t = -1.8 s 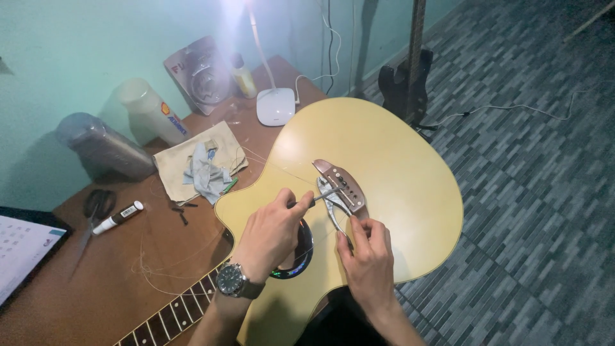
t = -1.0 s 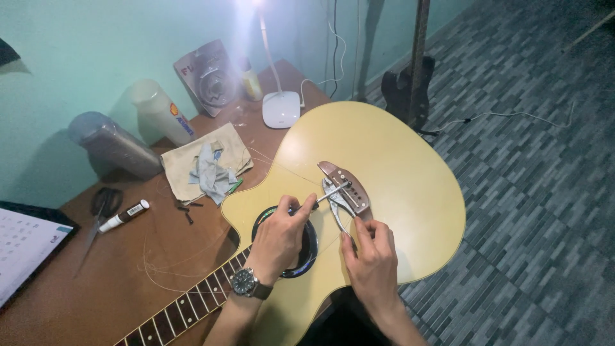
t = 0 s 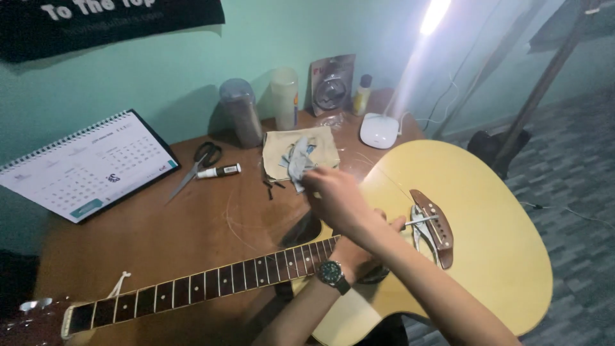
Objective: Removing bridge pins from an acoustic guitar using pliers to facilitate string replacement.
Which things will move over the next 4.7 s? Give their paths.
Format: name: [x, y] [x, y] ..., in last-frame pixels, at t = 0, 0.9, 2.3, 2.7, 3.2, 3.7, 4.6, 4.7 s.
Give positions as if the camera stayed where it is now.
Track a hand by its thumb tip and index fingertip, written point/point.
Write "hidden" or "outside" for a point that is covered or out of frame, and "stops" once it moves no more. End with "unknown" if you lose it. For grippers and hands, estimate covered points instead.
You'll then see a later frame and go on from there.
left hand: [386, 237]/[398, 229] [379, 232]/[405, 218] [391, 227]/[408, 216] [386, 229]/[407, 218] [383, 228]/[407, 216] [379, 233]/[406, 219] [378, 225]/[407, 215] [379, 226]/[407, 216]
right hand: [309, 193]/[304, 187] [413, 270]/[438, 257] [423, 261]/[440, 251] [422, 262]/[439, 250] [420, 261]/[438, 249] [420, 260]/[437, 249] [424, 263]/[441, 249] [423, 262]/[442, 248]

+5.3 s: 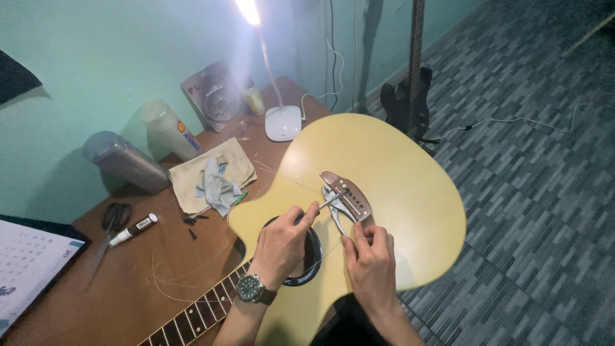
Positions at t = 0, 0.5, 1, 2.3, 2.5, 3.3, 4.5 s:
black-handled screwdriver: [322, 207] [321, 205] [321, 206] [310, 218] [308, 217] [311, 220] [317, 207]
left hand: [292, 227]/[315, 203] [293, 223]/[315, 201] [293, 222]/[315, 202] [294, 237]/[301, 215] [293, 238]/[302, 216] [286, 241]/[293, 215] [295, 224]/[310, 203]
right hand: [344, 240]/[355, 221] [344, 240]/[356, 221] [344, 241]/[354, 221] [345, 193]/[342, 186] [346, 189]/[349, 190] [187, 232]/[182, 223] [347, 245]/[359, 231]

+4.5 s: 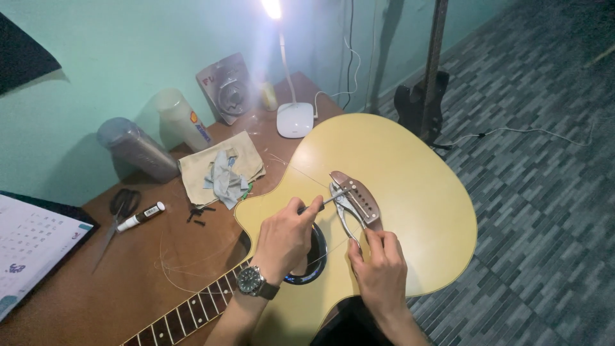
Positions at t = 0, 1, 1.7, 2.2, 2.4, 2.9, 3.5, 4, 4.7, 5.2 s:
left hand: [302, 218]/[319, 198] [303, 217]/[322, 196] [315, 220]/[314, 207] [305, 216]/[321, 196] [313, 210]/[321, 200] [320, 211]/[324, 201] [320, 209]/[324, 200] [311, 210]/[321, 200] [309, 212]/[321, 202] [319, 211]/[324, 202]
right hand: [353, 243]/[366, 229] [355, 242]/[366, 228] [352, 242]/[365, 224] [345, 239]/[363, 223] [344, 238]/[367, 226] [330, 232]/[361, 172] [337, 237]/[367, 184] [352, 241]/[361, 236] [335, 232]/[378, 189] [331, 227]/[340, 204]

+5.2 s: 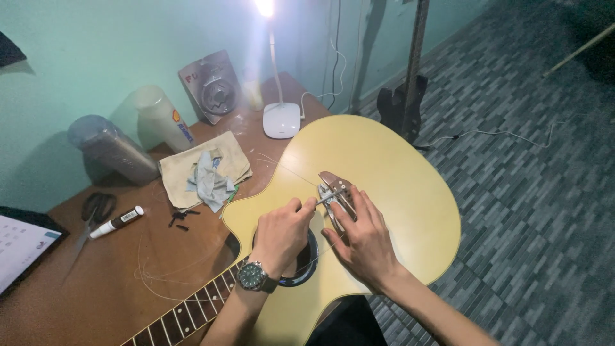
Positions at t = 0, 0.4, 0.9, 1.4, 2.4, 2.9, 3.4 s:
black-handled screwdriver: [319, 202] [321, 201] [322, 200] [323, 200] [321, 204] [321, 202] [298, 214]
white bridge pin: [343, 187] [343, 187] [343, 187] [343, 187] [340, 185] [357, 182] [356, 187]
left hand: [309, 213]/[314, 203] [311, 214]/[314, 204] [308, 212]/[317, 202] [308, 214]/[318, 203] [306, 216]/[316, 205] [307, 216]/[314, 204] [292, 221]/[299, 216]
right hand: [322, 228]/[331, 205] [327, 224]/[332, 204] [328, 224]/[333, 205] [327, 223]/[332, 204] [350, 188]/[342, 188] [360, 182]/[357, 178] [369, 184]/[368, 186]

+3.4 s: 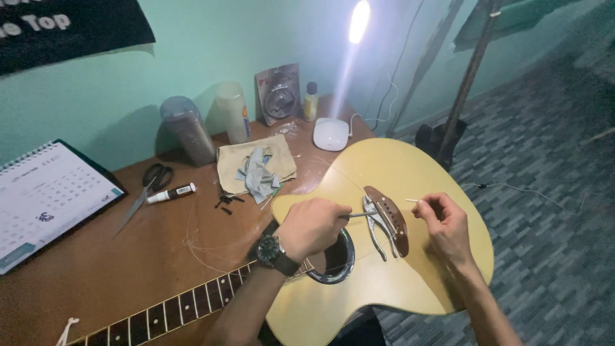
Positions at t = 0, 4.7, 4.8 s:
black-handled screwdriver: [350, 215] [292, 156] [292, 156]
metal pliers: hidden [286, 199] [222, 193]
right hand: [419, 202]/[417, 204] [276, 235]/[274, 214] [217, 213]/[217, 198]

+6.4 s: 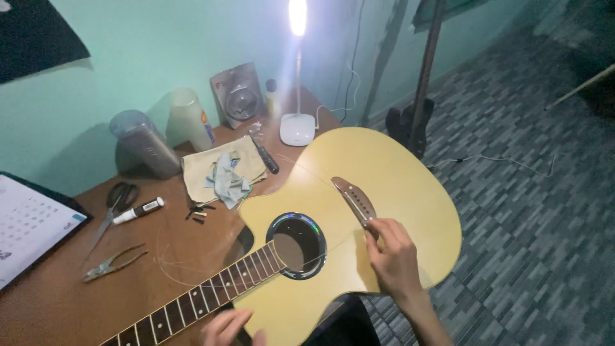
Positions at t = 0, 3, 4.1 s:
left hand: [259, 326]/[250, 310] [150, 255]/[161, 252] [201, 258]/[177, 221]
right hand: [367, 237]/[366, 223] outside/[224, 324] [236, 258]/[233, 251]

